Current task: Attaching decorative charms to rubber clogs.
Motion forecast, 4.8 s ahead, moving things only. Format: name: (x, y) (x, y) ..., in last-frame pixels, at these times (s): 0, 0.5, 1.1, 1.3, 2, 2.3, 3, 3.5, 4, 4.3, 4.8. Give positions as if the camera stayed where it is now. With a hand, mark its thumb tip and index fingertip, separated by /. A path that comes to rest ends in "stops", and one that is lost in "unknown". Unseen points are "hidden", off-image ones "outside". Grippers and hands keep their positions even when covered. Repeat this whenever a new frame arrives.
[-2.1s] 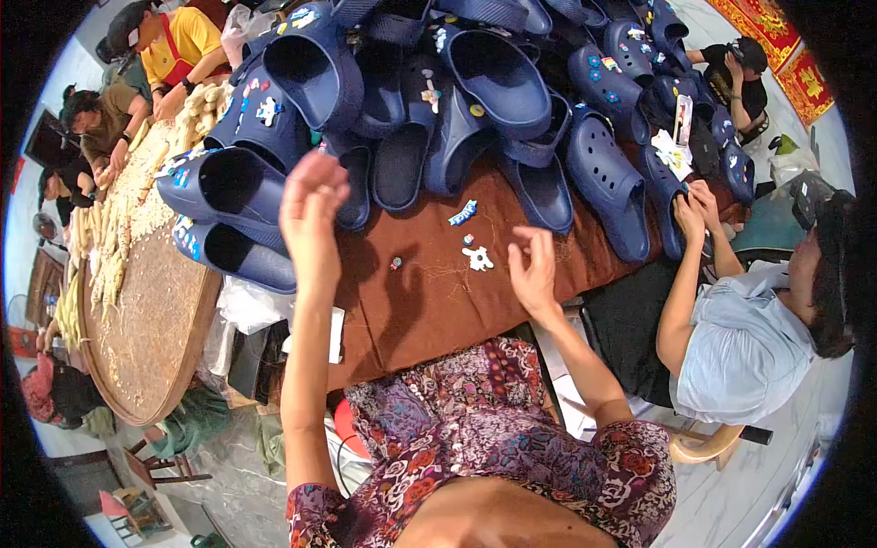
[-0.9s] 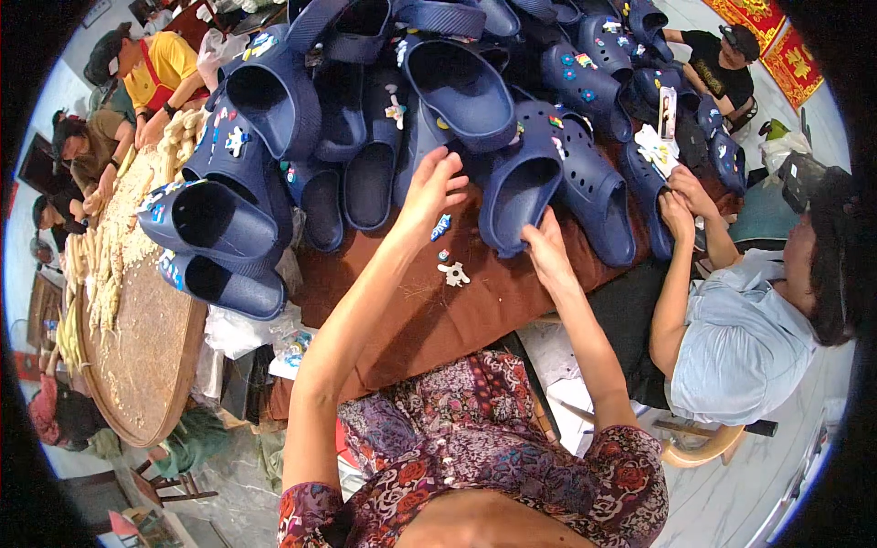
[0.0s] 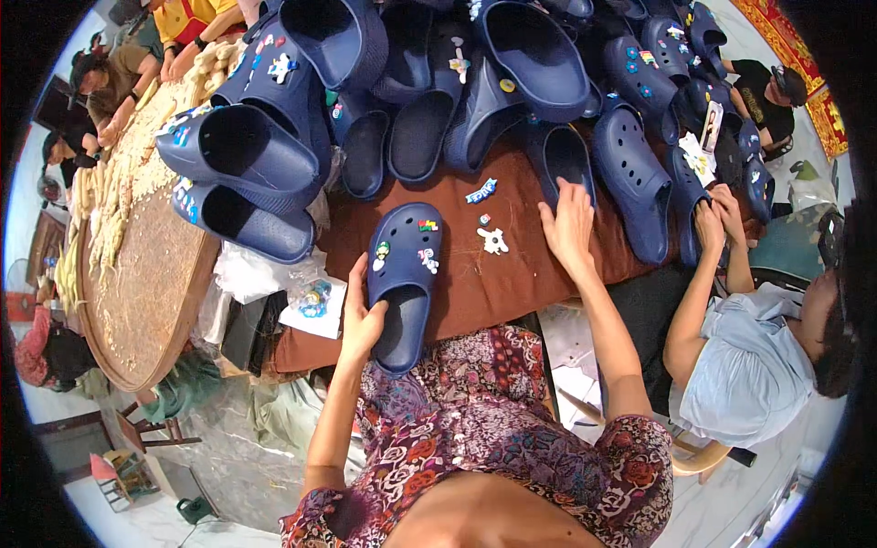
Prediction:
navy clog with colorful cartoon charms: (403, 285) (401, 288) (394, 295) (393, 297) (393, 293) (391, 284) (385, 276) stops
navy clog with blue flower charms: (560, 158) (570, 178) (542, 245) (539, 251) (537, 255) (537, 255) (537, 255) (537, 255) (498, 279) (483, 281) (483, 281)
white and blue figure charm: (492, 241) (492, 241) (492, 241) (492, 241) hidden hidden (549, 231) (584, 226) (537, 247) (519, 252) (534, 236)
left hand: (383, 305)/(367, 252) (381, 307)/(364, 258) (372, 317)/(355, 273) (377, 314)/(358, 282) (422, 326)/(407, 308) (417, 305)/(397, 289) (480, 309)/(478, 278) (494, 250)/(481, 214) (463, 265)/(460, 237) (471, 312)/(471, 288) (507, 281)/(498, 262)
right hand: (546, 205)/(558, 182) (558, 230)/(564, 215) (520, 313)/(529, 291) (512, 315)/(530, 290) (481, 261)/(478, 247) (477, 264)/(472, 252) (562, 234)/(551, 223) (587, 230)/(582, 219) (544, 254)/(539, 241) (520, 265)/(520, 248) (539, 238)/(536, 232)

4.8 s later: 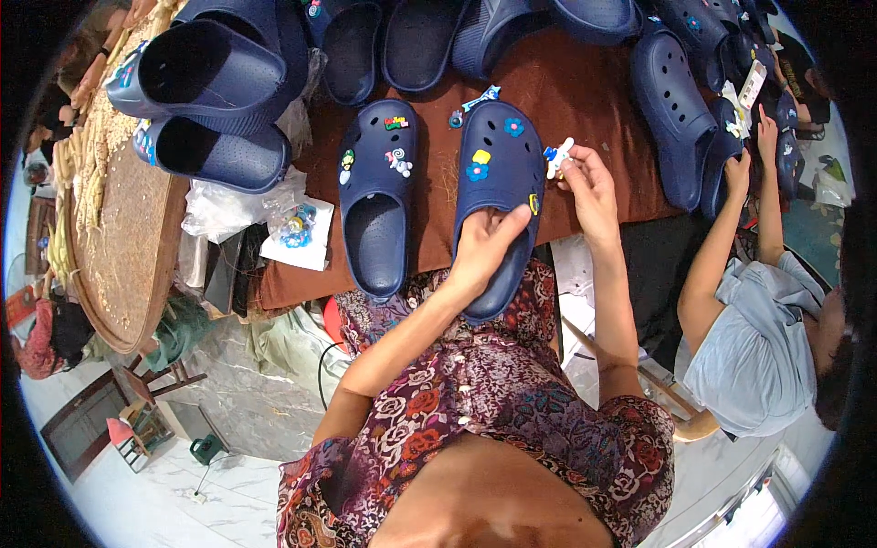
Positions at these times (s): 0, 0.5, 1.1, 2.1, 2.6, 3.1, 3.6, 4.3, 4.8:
navy clog with blue flower charms: (496, 207) (487, 214) (480, 224) (481, 224) (482, 224) (481, 223) (481, 224) (478, 225) (473, 229)
white and blue figure charm: (558, 158) (552, 173) (527, 205) (526, 204) (530, 199) (522, 201) (521, 200) (518, 196) (513, 206)
left hand: (525, 208)/(514, 183) (503, 217)/(508, 206) (502, 224)/(508, 222) (501, 230)/(505, 222) (504, 228)/(507, 218) (502, 227)/(508, 227) (499, 233)/(505, 232) (501, 229)/(506, 216) (492, 233)/(495, 215)
right hand: (563, 160)/(560, 153) (561, 171)/(554, 164) (534, 207)/(525, 189) (536, 204)/(522, 180) (533, 209)/(529, 174) (531, 207)/(527, 193) (521, 212)/(535, 171) (525, 211)/(525, 192) (531, 127)/(525, 118)

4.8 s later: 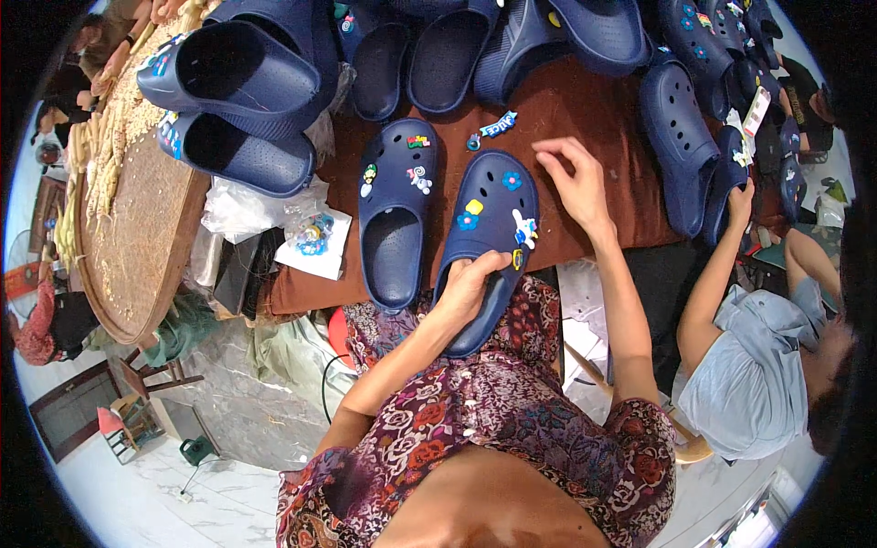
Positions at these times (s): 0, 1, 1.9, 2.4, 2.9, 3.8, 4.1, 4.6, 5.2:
small round pink and blue charm: (473, 141) (473, 141) (493, 139) (523, 200) (522, 202) (521, 204) (522, 205) (517, 204) (524, 221)
left hand: (504, 254)/(507, 237) (498, 244)/(510, 227) (498, 245)/(508, 228) (499, 246)/(508, 224) (498, 245)/(507, 227) (500, 247)/(511, 228) (501, 244)/(513, 229) (475, 228)/(499, 211) (479, 229)/(502, 213)
right hand: (546, 154)/(540, 145) (504, 134)/(506, 127) (498, 149)/(498, 138) (530, 206)/(535, 195) (530, 210)/(533, 201) (522, 205)/(522, 166) (524, 205)/(522, 168) (524, 184)/(523, 162) (530, 199)/(530, 183)

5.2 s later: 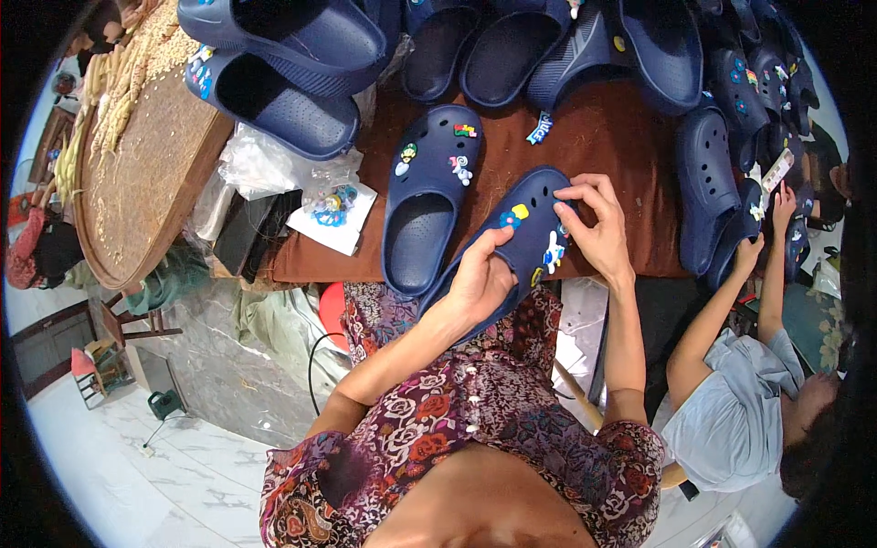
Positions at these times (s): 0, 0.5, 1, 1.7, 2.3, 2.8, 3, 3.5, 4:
navy clog with blue flower charms: (507, 251) (510, 253) (512, 253) (510, 253) (509, 253) (510, 252) (511, 252) (514, 249) (514, 232)
white and blue figure charm: (554, 252) (554, 257) (554, 257) (554, 257) (554, 257) (554, 257) (555, 257) (557, 252) (561, 220)
small round pink and blue charm: (563, 230) (566, 236) (566, 235) (566, 235) (566, 233) (565, 234) (566, 234) (569, 230) (567, 202)
blue and white Alice lettering charm: (540, 129) (540, 129) (538, 134) (541, 197) (546, 194) (542, 195) (544, 194) (547, 189) (540, 164)
left hand: (509, 229)/(530, 217) (512, 242)/(535, 217) (510, 240)/(531, 216) (511, 241)/(537, 213) (512, 239)/(535, 212) (512, 239)/(536, 214) (513, 241)/(535, 214) (519, 234)/(540, 212) (523, 248)/(533, 230)
right hand: (560, 209)/(563, 193) (570, 203)/(571, 195) (546, 138)/(540, 122) (556, 202)/(555, 189) (551, 195)/(540, 169) (548, 197)/(533, 170) (550, 197)/(539, 173) (559, 192)/(558, 164) (548, 227)/(570, 181)

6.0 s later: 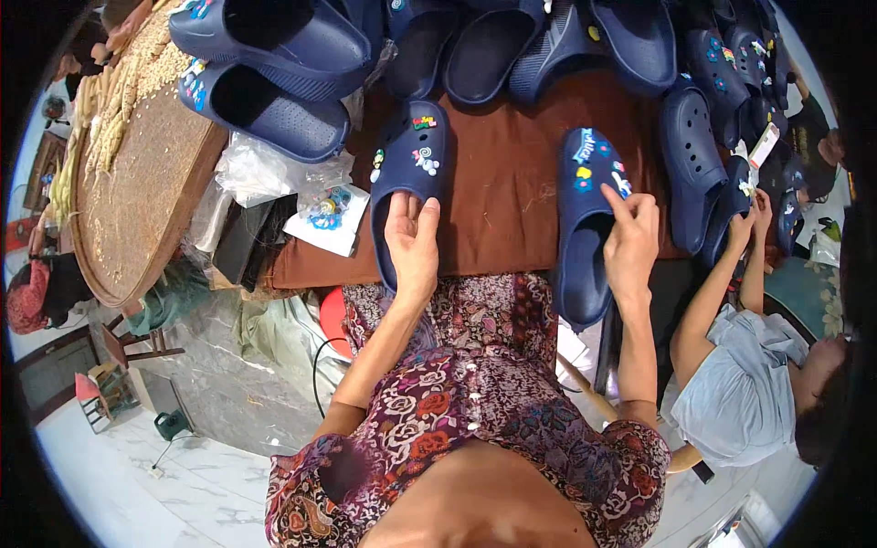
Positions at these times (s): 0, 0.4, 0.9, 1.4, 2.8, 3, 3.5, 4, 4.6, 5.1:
navy clog with blue flower charms: (591, 222) (593, 212) (501, 213) (481, 207) (478, 201) (481, 214) stops
white and blue figure charm: (621, 184) (633, 179) (534, 170) (510, 169) (506, 174) (517, 179) stops
small round pink and blue charm: (618, 167) (635, 165) (530, 153) (510, 149) (503, 150) (515, 154) stops
blue and white Alice lettering charm: (586, 145) (605, 135) (492, 132) (470, 126) (464, 127) (474, 129) stops
navy clog with white cross-shaped charm: hidden hidden hidden hidden hidden hidden hidden hidden (642, 79) (626, 88)
navy clog with ribbed sole: (636, 36) (636, 36) (636, 36) (636, 36) (636, 36) (636, 36) (636, 36) (609, 13) outside (588, 4)
left hand: (433, 197)/(425, 172) (447, 204)/(434, 178) (413, 183)/(426, 175) (401, 189)/(411, 182) (479, 253)/(476, 214) (503, 240)/(509, 201) (591, 98)/(589, 103) (581, 69)/(588, 87) (566, 53)/(575, 77) (547, 51)/(553, 70)
right hand: (620, 224)/(607, 191) (625, 221)/(618, 181) (526, 215)/(512, 178) (486, 212)/(483, 181) (582, 99)/(596, 75) (609, 90)/(633, 81) (633, 69)/(634, 73) (617, 70)/(612, 68) (648, 73)/(646, 76) (620, 102)/(622, 109)

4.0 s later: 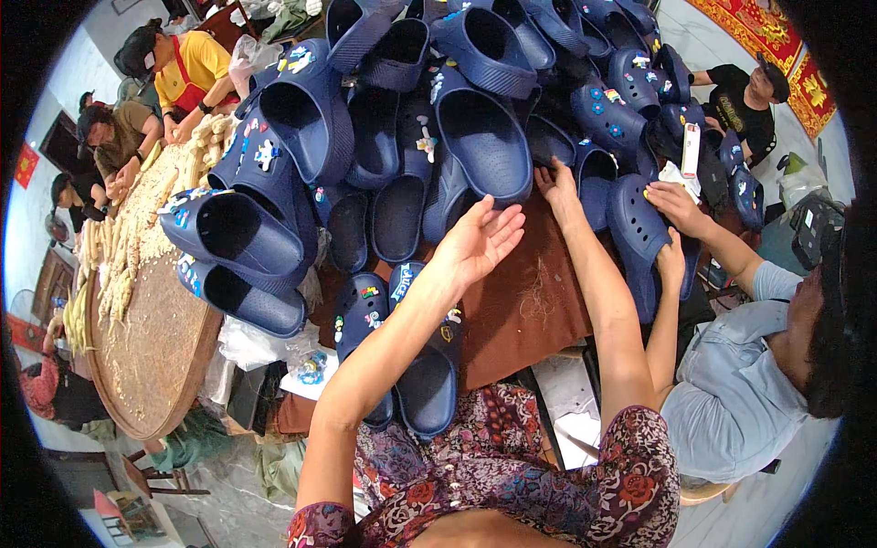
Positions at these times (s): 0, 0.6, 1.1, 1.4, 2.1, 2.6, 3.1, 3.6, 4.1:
navy clog with colorful cartoon charms: (362, 329) (362, 329) (362, 329) (362, 329) (362, 329) (362, 329) (362, 329) (358, 346) (355, 360)
navy clog with white cross-shaped charm: hidden (576, 155) (558, 175) (568, 194) (532, 298) (535, 301) (511, 321) (509, 321) (497, 328)
left hand: (486, 193)/(502, 204) (468, 185)/(487, 200) (457, 188)/(470, 201) (465, 198)/(474, 206) (429, 259)/(432, 238) (397, 351)/(400, 336) (397, 378)/(388, 357) (384, 334)/(394, 335) (378, 352)/(386, 352)
right hand: (553, 157)/(550, 157) (577, 148)/(578, 151) (553, 195)/(561, 198) (565, 233)/(563, 239) (521, 378)/(515, 374) (539, 368)/(559, 342) (533, 374)/(557, 344) (544, 345)/(542, 305) (540, 348)/(534, 309)

